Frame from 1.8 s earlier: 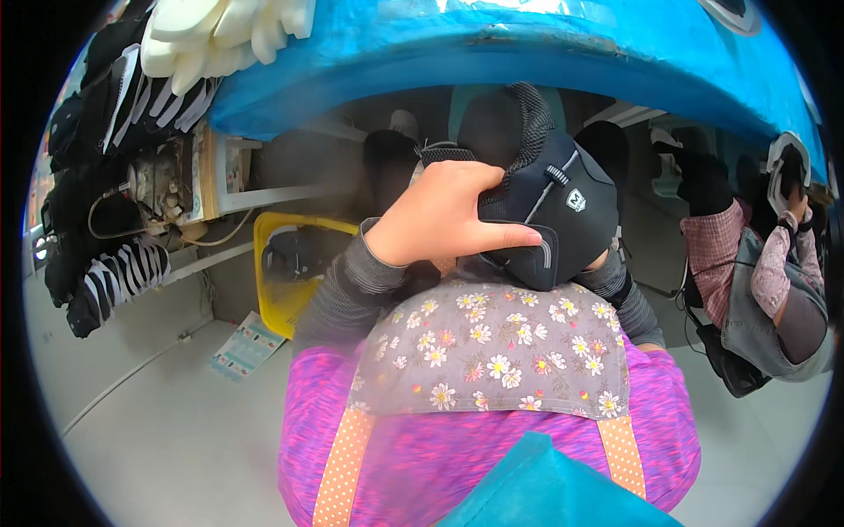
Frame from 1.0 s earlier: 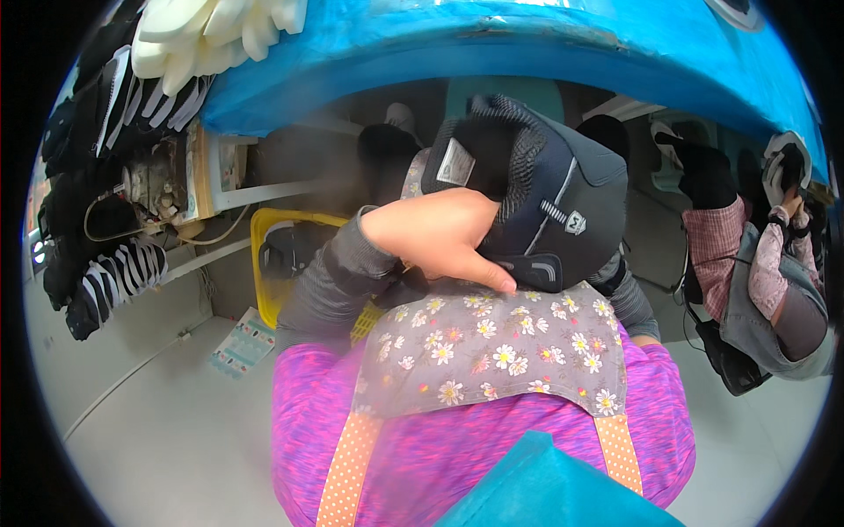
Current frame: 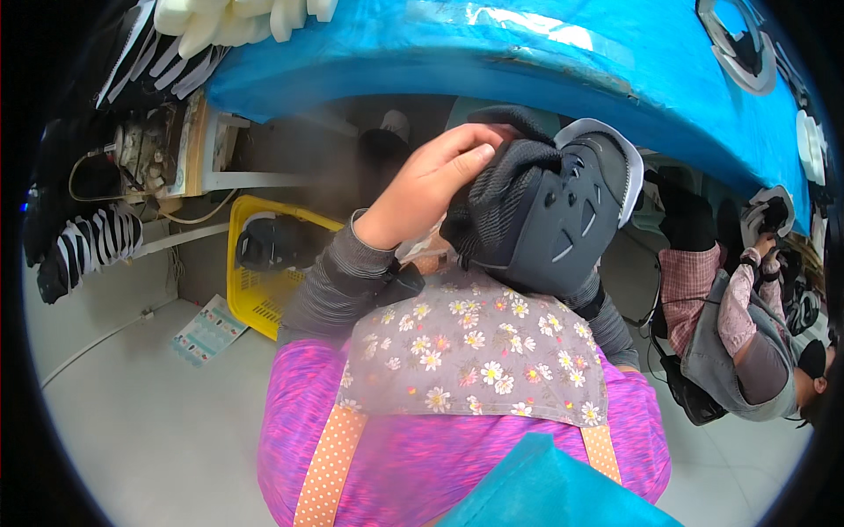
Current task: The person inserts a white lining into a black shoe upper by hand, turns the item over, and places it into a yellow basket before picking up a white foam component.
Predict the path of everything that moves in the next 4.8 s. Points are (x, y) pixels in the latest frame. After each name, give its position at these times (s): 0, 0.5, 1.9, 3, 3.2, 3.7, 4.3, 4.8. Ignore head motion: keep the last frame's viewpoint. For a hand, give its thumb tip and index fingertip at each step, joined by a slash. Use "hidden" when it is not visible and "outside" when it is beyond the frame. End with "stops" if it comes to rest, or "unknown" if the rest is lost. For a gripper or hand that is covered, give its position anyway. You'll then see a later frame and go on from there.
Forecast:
black shoe upper with white edging: (547, 204) (542, 222) (538, 215) (541, 220) (538, 219) (535, 215) (533, 214) (539, 217)
left hand: (486, 151)/(504, 146) (471, 178)/(477, 195) (480, 182)/(484, 185) (493, 138)/(481, 127) (493, 141)/(480, 130) (488, 141)/(472, 137) (500, 128)/(490, 118) (502, 136)/(490, 125)

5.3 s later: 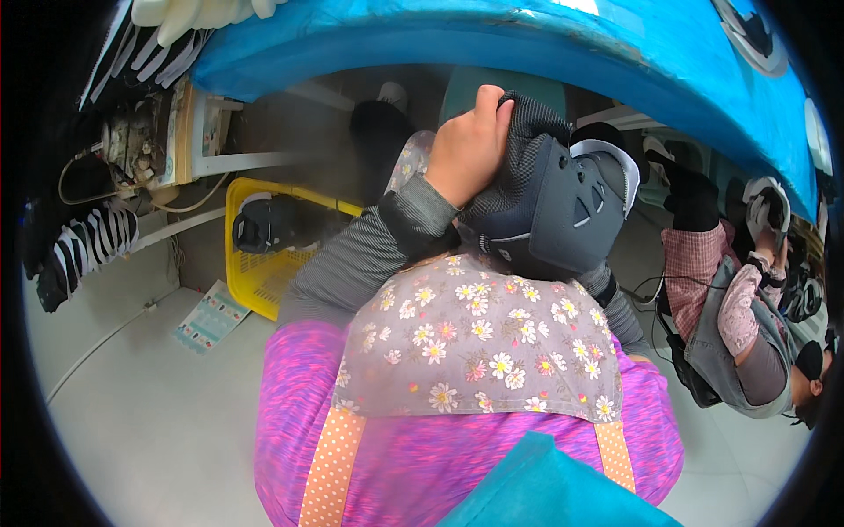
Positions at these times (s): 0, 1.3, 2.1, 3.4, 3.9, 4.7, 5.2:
black shoe upper with white edging: (554, 192) (573, 206) (573, 228) (515, 105) (524, 129) (488, 85) (484, 88)
left hand: (512, 108)/(498, 98) (540, 223)/(532, 167) (527, 265)/(553, 212) (321, 110)/(422, 61) (344, 131)/(427, 91) (395, 173)/(453, 93) (368, 199)/(421, 115)

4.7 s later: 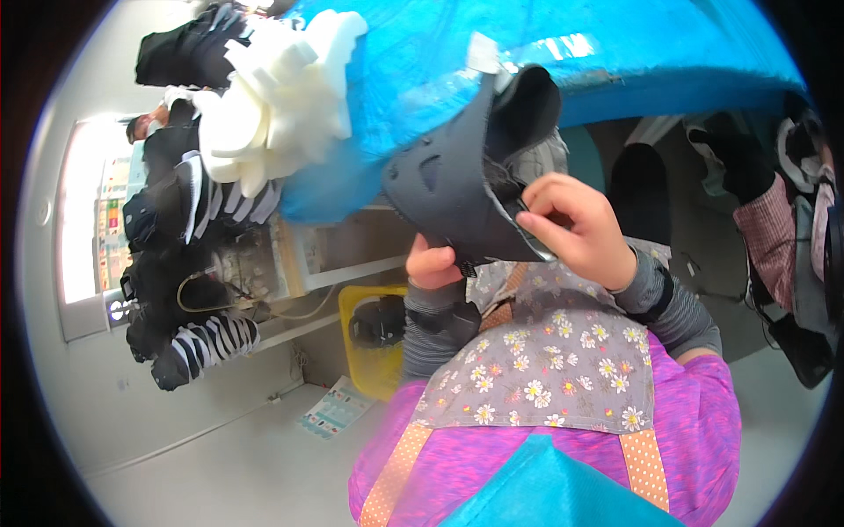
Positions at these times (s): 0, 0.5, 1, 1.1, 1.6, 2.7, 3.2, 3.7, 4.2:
black shoe upper with white edging: (472, 178) (479, 177) (491, 176) (503, 175) (496, 174) (492, 190) (483, 186) (498, 189) (492, 185)
left hand: (436, 263)/(459, 191) (428, 285)/(447, 214) (440, 272)/(457, 174) (447, 267)/(460, 167) (419, 291)/(455, 203) (466, 277)/(478, 211) (461, 277)/(470, 213) (424, 277)/(462, 210) (450, 275)/(468, 197)
right hand: (525, 224)/(539, 222) (513, 210)/(513, 214) (507, 241)/(513, 223) (515, 245)/(519, 228) (526, 230)/(533, 214) (538, 203)/(533, 200) (539, 214)/(537, 208) (533, 206)/(522, 223) (528, 242)/(530, 235)

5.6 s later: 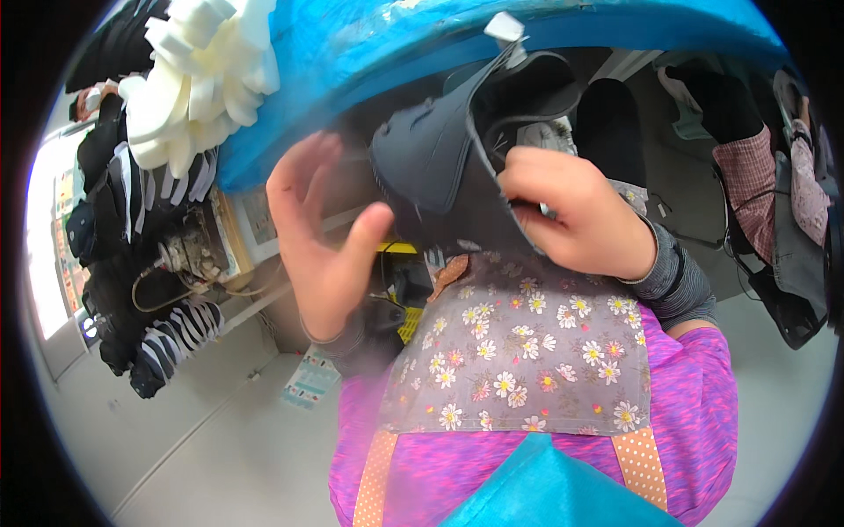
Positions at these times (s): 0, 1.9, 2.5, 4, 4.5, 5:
black shoe upper with white edging: (468, 152) (545, 157) (548, 148) stops
left hand: (404, 205)/(340, 140) (490, 165)/(502, 143) (495, 169)/(502, 150) (503, 167)/(504, 145) (503, 163)/(505, 143) (503, 153)/(508, 135)
right hand: (504, 221)/(505, 202) (527, 206)/(517, 187) (544, 190)/(529, 178) (536, 201)/(542, 200) (546, 195)/(549, 191) (540, 193)/(538, 191)

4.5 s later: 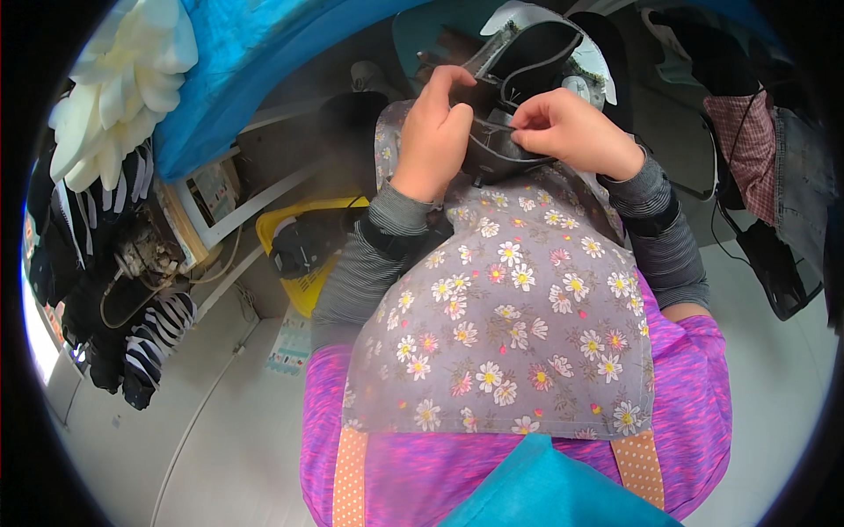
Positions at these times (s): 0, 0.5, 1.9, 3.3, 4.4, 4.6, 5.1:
black shoe upper with white edging: (522, 90) (522, 91) (531, 99) (533, 94) (536, 148) (546, 148) (546, 146)
left hand: (462, 108)/(465, 84) (462, 96)/(468, 75) (465, 101)/(467, 77) (465, 82)/(460, 60) (455, 164)/(447, 90) (452, 162)/(451, 96) (452, 161)/(455, 92)
right hand: (516, 144)/(520, 139) (509, 144)/(506, 141) (514, 152)/(502, 147) (495, 148)/(506, 145) (501, 134)/(502, 123) (495, 192)/(496, 185) (484, 170)/(486, 158)

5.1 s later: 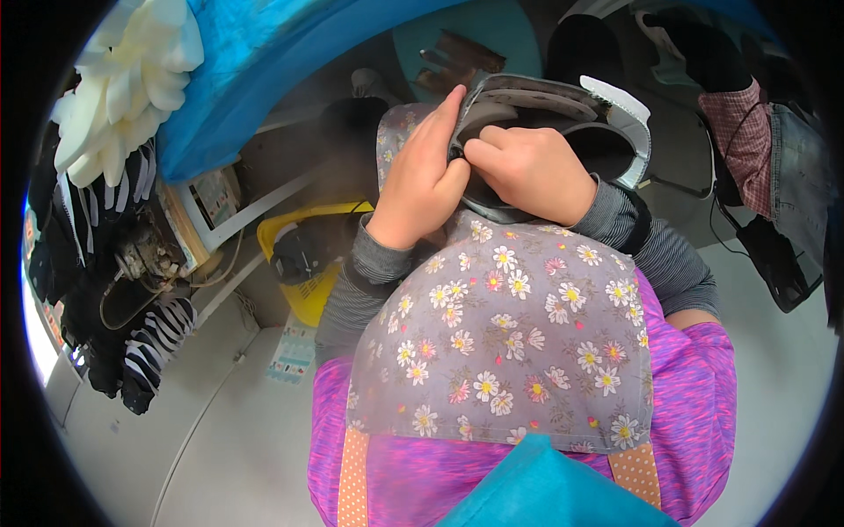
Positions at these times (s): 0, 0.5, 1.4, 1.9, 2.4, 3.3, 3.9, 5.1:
black shoe upper with white edging: (547, 142) (545, 146) (543, 156) (543, 146) (536, 153) (534, 143) stops
left hand: (455, 158)/(457, 91) (459, 155)/(466, 93) (466, 154)/(474, 109) (464, 143)/(473, 91) (466, 143)/(470, 123) (463, 129)/(472, 98) (453, 129)/(463, 91) (463, 124)/(477, 98)
right hand: (487, 167)/(488, 155) (482, 134)/(499, 123) (493, 137)/(504, 133) (506, 141)/(518, 127) (499, 134)/(508, 128) (520, 136)/(505, 120) (537, 157)/(531, 148) (506, 137)/(531, 132)

